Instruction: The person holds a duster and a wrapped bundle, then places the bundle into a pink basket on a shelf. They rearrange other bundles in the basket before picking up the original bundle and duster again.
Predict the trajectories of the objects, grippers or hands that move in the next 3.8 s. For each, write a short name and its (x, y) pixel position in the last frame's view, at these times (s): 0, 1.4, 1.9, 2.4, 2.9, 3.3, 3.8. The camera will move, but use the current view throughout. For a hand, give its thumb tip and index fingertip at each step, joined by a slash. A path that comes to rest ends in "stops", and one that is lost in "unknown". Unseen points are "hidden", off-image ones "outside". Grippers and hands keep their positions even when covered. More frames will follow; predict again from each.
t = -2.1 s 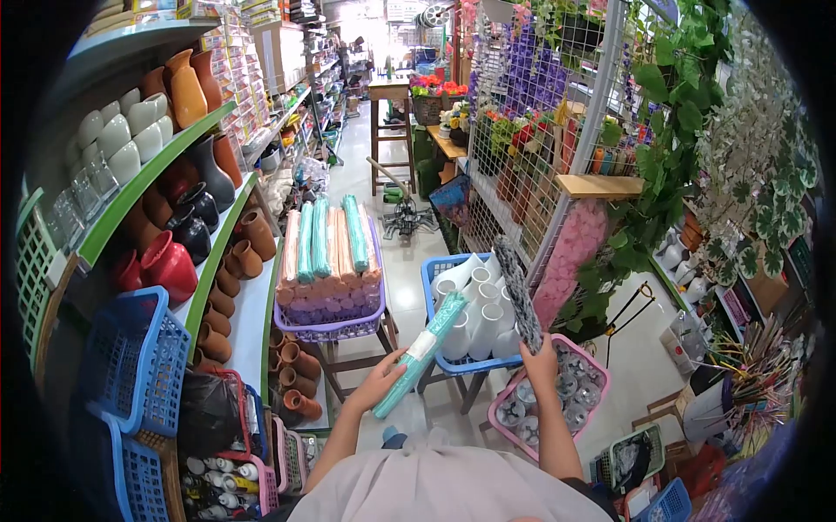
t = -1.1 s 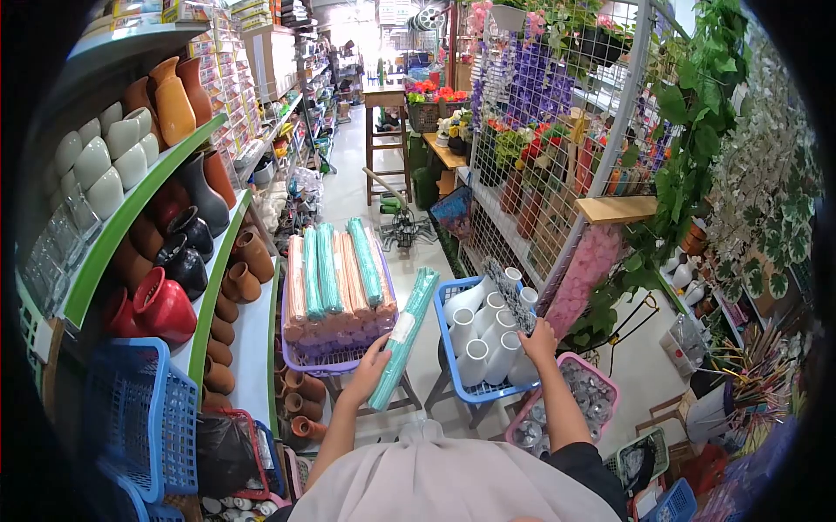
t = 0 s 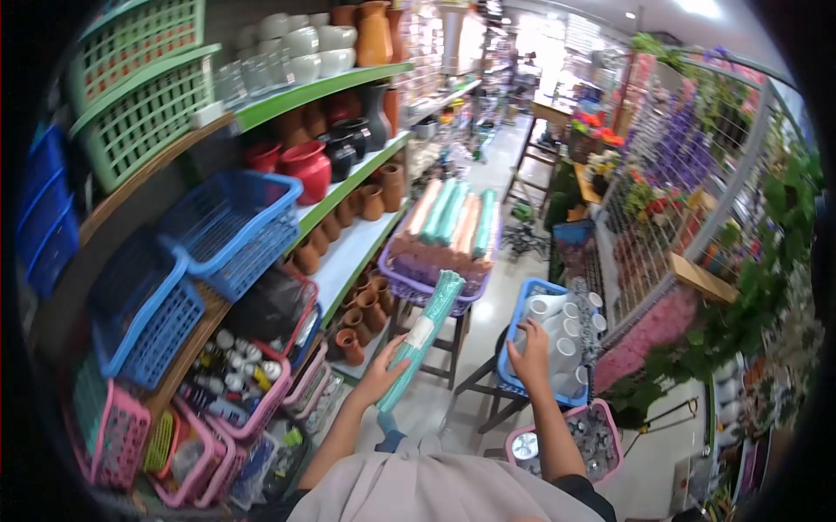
teal wrapped bundle: (422, 335) (102, 382) (81, 400) (72, 413) stops
right hand: (510, 343)/(523, 325) (87, 398)/(95, 387) unknown

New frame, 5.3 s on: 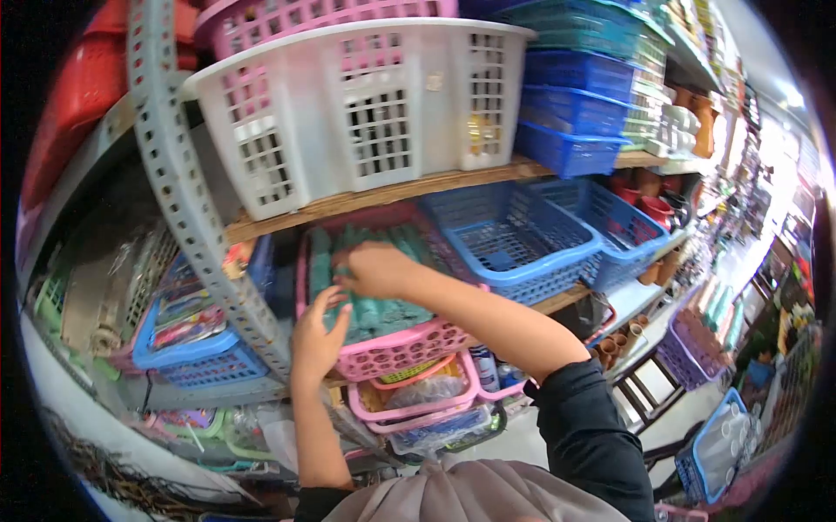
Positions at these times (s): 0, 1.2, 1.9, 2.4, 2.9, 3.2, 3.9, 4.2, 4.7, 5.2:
grey fluffy duster: (747, 437) (747, 437) (747, 437) (747, 437) (747, 437) (747, 437) (749, 443) (743, 449) (730, 462) (739, 460)
teal wrapped bundle: hidden (735, 326) (735, 326) (737, 321) (744, 324) (759, 334) (750, 376) (742, 392) (731, 397) (741, 408)
left hand: (346, 309)/(337, 289) (715, 369)/(719, 367) (726, 316)/(729, 313) (722, 321)/(724, 314) (731, 314)/(735, 308) (749, 328)/(745, 332) (749, 387)/(745, 389) (738, 403)/(735, 403) (725, 409)/(723, 404) (734, 403)/(733, 419)
right hand: (344, 284)/(343, 269) (722, 397)/(721, 392) (734, 339)/(737, 341) (726, 336)/(738, 334) (737, 338)/(744, 338) (742, 350)/(754, 350) (746, 450)/(751, 456) (736, 463)/(740, 469) (714, 493)/(717, 493) (713, 487)/(712, 490)

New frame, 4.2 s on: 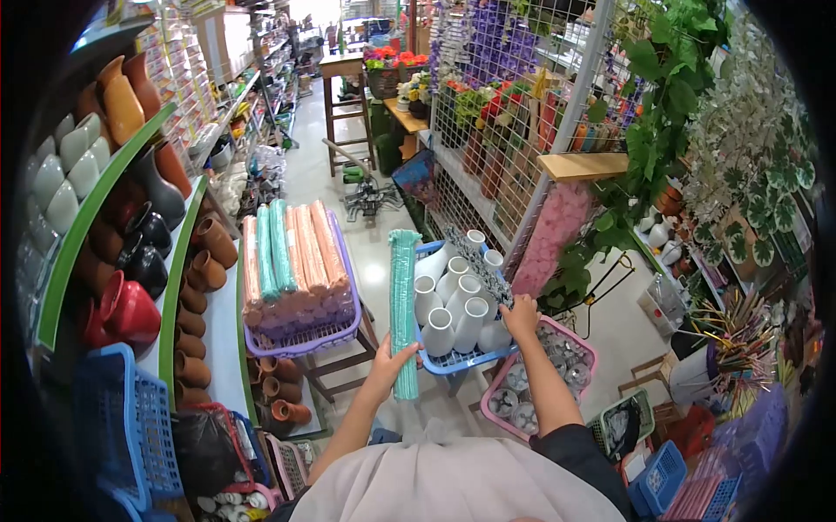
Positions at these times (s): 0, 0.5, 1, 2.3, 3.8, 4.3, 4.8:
grey fluffy duster: (487, 274) (491, 315) (501, 314) (407, 354) (433, 424) (499, 367) (486, 389)
teal wrapped bundle: (404, 313) (397, 342) (427, 338) (349, 384) (406, 377) (434, 378) (455, 371)
left hand: (415, 345)/(410, 334) (406, 379)/(397, 359) (407, 366)/(432, 363) (325, 409)/(349, 395) (379, 411)/(393, 389) (413, 409)/(425, 386) (422, 397)/(436, 382)
right hand: (500, 309)/(514, 301) (522, 376)/(524, 363) (512, 396)/(515, 391) (451, 417)/(456, 399) (496, 448)/(504, 435) (529, 435)/(544, 425) (534, 439)/(544, 422)

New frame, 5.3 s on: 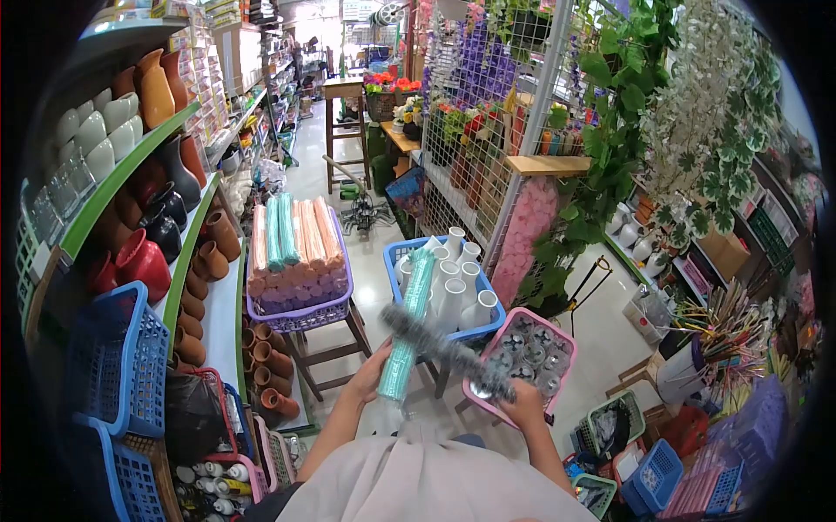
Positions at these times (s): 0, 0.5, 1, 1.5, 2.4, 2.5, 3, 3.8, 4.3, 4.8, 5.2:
grey fluffy duster: (453, 355) (444, 363) (439, 343) (436, 347) (422, 323) (443, 297) (459, 252) (452, 258) (461, 269) stops
teal wrapped bundle: (409, 324) (398, 327) (393, 332) (388, 326) (394, 311) (393, 308) (387, 304) (395, 307) (378, 315) (338, 409) outside
left hand: (390, 348)/(404, 341) (370, 345)/(388, 329) (371, 348)/(380, 332) (376, 348)/(374, 327) (377, 333)/(374, 314) (379, 329)/(379, 309) (375, 329)/(369, 311) (387, 331)/(377, 315) (378, 347)/(355, 326) (362, 446)/(326, 420) outside
right hand: (500, 397)/(507, 384) (489, 400)/(494, 388) (482, 390)/(489, 379) (479, 385)/(486, 374) (469, 353)/(474, 341) (471, 346)/(477, 334) (472, 281)/(481, 276) (470, 288)/(483, 270) (405, 308)/(402, 296) (324, 340)/(321, 351) (273, 499)/(273, 495)

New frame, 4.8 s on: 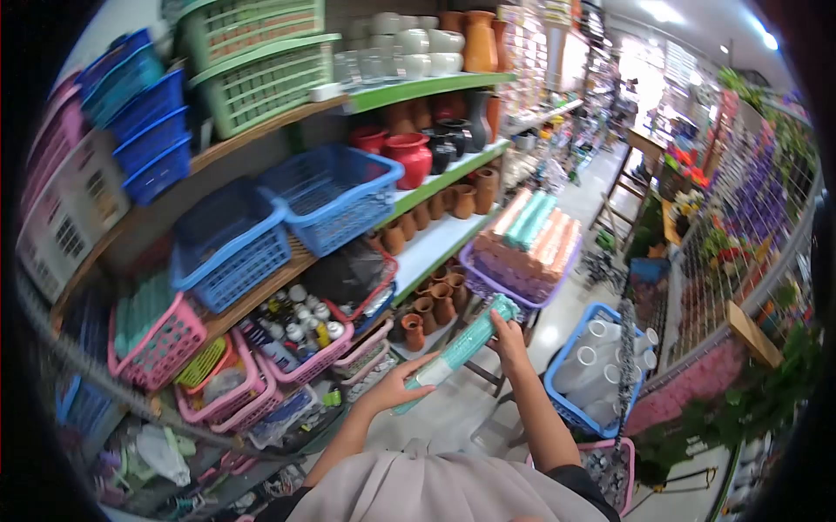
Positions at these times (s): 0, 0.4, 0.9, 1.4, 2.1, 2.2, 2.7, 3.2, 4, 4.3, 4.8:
teal wrapped bundle: (453, 355) (330, 391) (223, 400) (156, 345) (144, 302) (146, 304) (129, 307) stops
left hand: (435, 391)/(437, 354) (311, 442)/(304, 407) (226, 460)/(202, 429) (142, 404)/(139, 381) (116, 332)/(111, 319) (117, 334)/(111, 322) (121, 331)/(113, 321) (127, 333)/(123, 325) (127, 337)/(127, 327) (123, 333)/(121, 320) (119, 341)/(121, 332)
right hand: (495, 310)/(486, 316) (342, 351)/(344, 351) (213, 406)/(215, 387) (134, 355)/(143, 350) (119, 296)/(130, 297) (122, 302)/(133, 302) (119, 308)/(131, 313) (119, 310)/(140, 311) (119, 313)/(141, 310) (126, 310)/(135, 304) (167, 336)/(175, 335)

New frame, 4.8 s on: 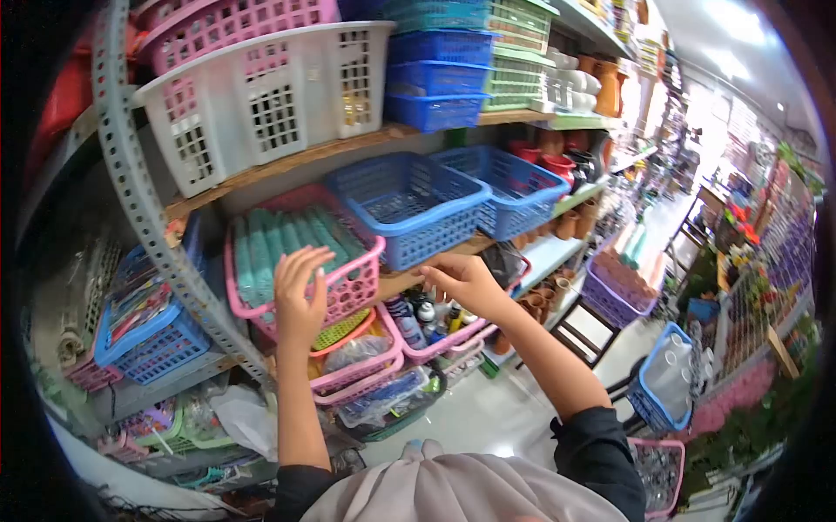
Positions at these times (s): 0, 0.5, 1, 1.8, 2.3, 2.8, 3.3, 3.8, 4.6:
teal wrapped bundle: (640, 248) (640, 248) (640, 248) (640, 248) (640, 248) (647, 253) (670, 254) (683, 289) (669, 310)
left hand: (319, 270)/(328, 259) (526, 326)/(534, 322) (621, 306)/(625, 304) (631, 256)/(635, 254) (631, 243)/(635, 237) (630, 250)/(633, 243) (664, 256)/(666, 266) (682, 297)/(681, 296) (665, 307)/(666, 309)
right hand: (425, 272)/(421, 274) (569, 326)/(556, 327) (640, 314)/(631, 315) (644, 277)/(643, 275) (637, 248)/(647, 244) (646, 253)/(652, 255) (671, 268)/(669, 264) (696, 357)/(702, 358) (692, 378)/(695, 381)

